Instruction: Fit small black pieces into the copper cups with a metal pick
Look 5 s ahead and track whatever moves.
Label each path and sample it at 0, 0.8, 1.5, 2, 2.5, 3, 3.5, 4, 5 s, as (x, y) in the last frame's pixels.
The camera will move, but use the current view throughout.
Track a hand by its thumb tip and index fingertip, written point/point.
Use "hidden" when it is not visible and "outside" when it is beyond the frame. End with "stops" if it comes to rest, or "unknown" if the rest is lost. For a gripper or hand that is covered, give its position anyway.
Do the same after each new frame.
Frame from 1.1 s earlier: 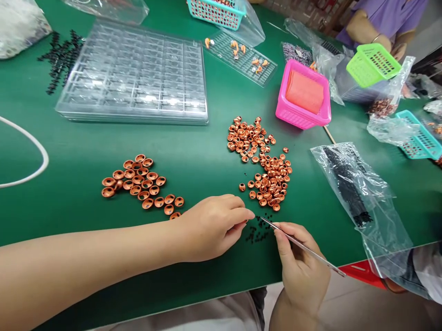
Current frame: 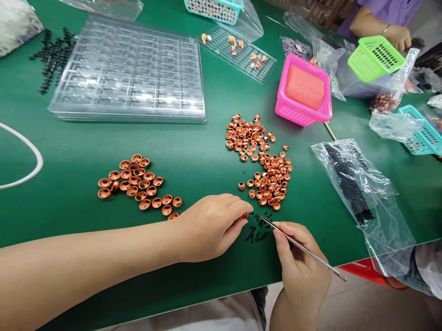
metal tweezers pick: (303, 248) (302, 249) (301, 248) (300, 271) (295, 273) stops
small copper cup: (244, 216) (243, 218) (243, 219) (243, 224) (245, 226) stops
left hand: (244, 220)/(251, 217) (246, 225)/(248, 221) (244, 226)/(244, 224) (248, 231)/(245, 228) (249, 235)/(245, 231) (245, 229)/(250, 228) (248, 228)/(251, 225) stops
right hand: (277, 235)/(279, 230) (276, 236)/(276, 231) (275, 234)/(277, 230) (270, 251)/(273, 251) (266, 251)/(267, 250) stops

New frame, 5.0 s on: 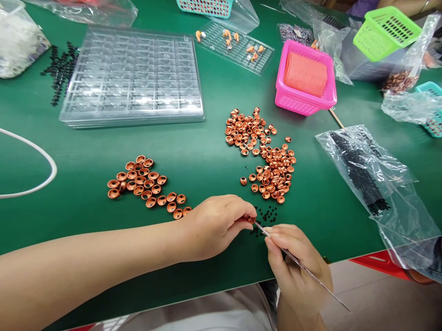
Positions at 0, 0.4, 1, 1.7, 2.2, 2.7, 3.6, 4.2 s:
metal tweezers pick: (303, 267) (308, 268) (317, 260) (313, 259) (315, 260) (317, 251) (304, 251) (304, 252)
small copper cup: (251, 220) (251, 227) (234, 216) (201, 238) (201, 238) hidden hidden hidden
small copper cup: (254, 188) (254, 188) (254, 188) (254, 188) (251, 190) (249, 200) (243, 221) (243, 221)
left hand: (253, 220)/(255, 220) (251, 226)/(256, 232) (231, 218)/(235, 221) (250, 197)/(249, 187) (251, 198)/(249, 192) (239, 221)/(248, 224) (240, 221)/(244, 223) (241, 222)/(244, 223)
right hand: (271, 243)/(271, 240) (276, 247)/(275, 245) (282, 241)/(288, 240) (280, 241)/(285, 239) (280, 241)/(287, 242) (288, 237)/(293, 236) (275, 238)/(275, 236) (275, 238)/(276, 234)

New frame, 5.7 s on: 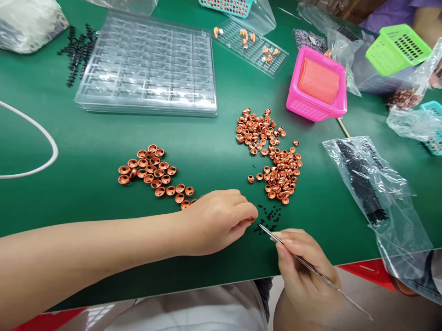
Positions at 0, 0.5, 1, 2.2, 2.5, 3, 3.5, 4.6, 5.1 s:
metal tweezers pick: (316, 271) (305, 266) (303, 267) (303, 268) (304, 267) (307, 268) (311, 262) (323, 251) (311, 238)
small copper cup: (251, 220) (252, 220) (252, 220) (252, 220) (253, 221) (253, 227) (218, 209) hidden hidden
left hand: (248, 218)/(253, 223) (249, 221)/(253, 224) (250, 221)/(254, 223) (251, 221)/(253, 224) (251, 220)/(255, 226) (253, 225)/(257, 232) (216, 211)/(210, 216) (245, 215)/(248, 224) (243, 219)/(247, 231)
right hand: (279, 248)/(284, 248) (273, 242)/(273, 240) (271, 243)/(272, 240) (270, 244)/(270, 240) (270, 244)/(270, 240) (272, 246)/(272, 243) (277, 243)/(282, 244) (290, 232)/(293, 231) (282, 222)/(285, 219)

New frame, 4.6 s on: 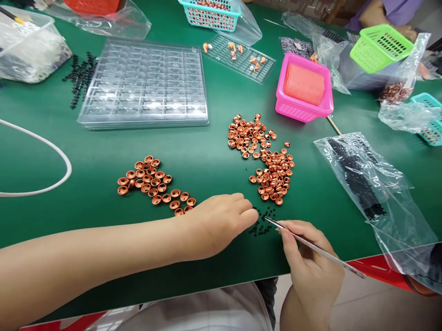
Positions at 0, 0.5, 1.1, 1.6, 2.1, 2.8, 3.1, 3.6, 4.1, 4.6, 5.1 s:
metal tweezers pick: (315, 247) (303, 236) (299, 244) (299, 247) (301, 250) (312, 267) (300, 263) (295, 266) (292, 268) stops
left hand: (239, 217)/(242, 226) (237, 222)/(241, 233) (240, 220)/(240, 222) (244, 222)/(237, 217) (245, 224)/(238, 217) (237, 215)/(244, 219) (239, 218)/(243, 221) (242, 218)/(247, 221) stops
right hand: (283, 232)/(285, 230) (276, 222)/(278, 219) (272, 227)/(273, 223) (271, 228)/(273, 223) (273, 229)/(273, 225) (280, 243)/(284, 242) (268, 242)/(270, 241) (264, 243)/(264, 238) stops

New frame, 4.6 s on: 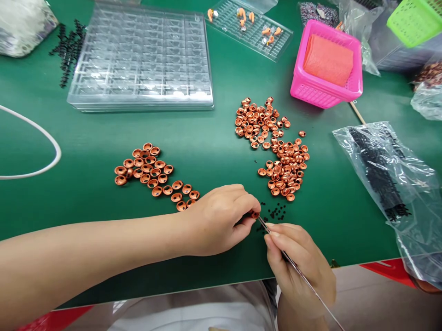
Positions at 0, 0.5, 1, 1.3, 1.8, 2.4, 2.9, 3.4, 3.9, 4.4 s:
metal tweezers pick: (302, 274) (305, 274) (307, 275) (308, 272) (309, 272) (310, 270) (312, 271) stops
small copper cup: (255, 214) (255, 215) (255, 216) (255, 218) (255, 218) (255, 218) (255, 223) (257, 220) stops
left hand: (251, 214)/(257, 217) (252, 214)/(258, 218) (253, 216)/(259, 219) (253, 216)/(257, 221) (254, 216)/(258, 221) (255, 217)/(258, 221) (251, 223)/(255, 228) (254, 220)/(258, 226) stops

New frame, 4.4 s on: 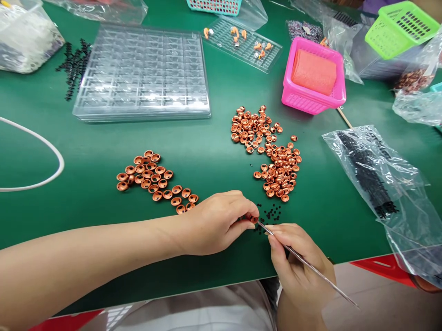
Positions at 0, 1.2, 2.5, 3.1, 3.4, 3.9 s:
metal tweezers pick: (307, 264) (307, 276) (309, 269) (308, 269) (306, 270) (305, 279)
left hand: (252, 222)/(257, 223) (249, 225)/(254, 234) (253, 222)/(257, 222) stops
right hand: (273, 239)/(273, 237) (274, 249)/(271, 246) (274, 243)/(275, 241) (274, 242)/(274, 240) (274, 244)/(273, 241) (273, 248)/(271, 246)

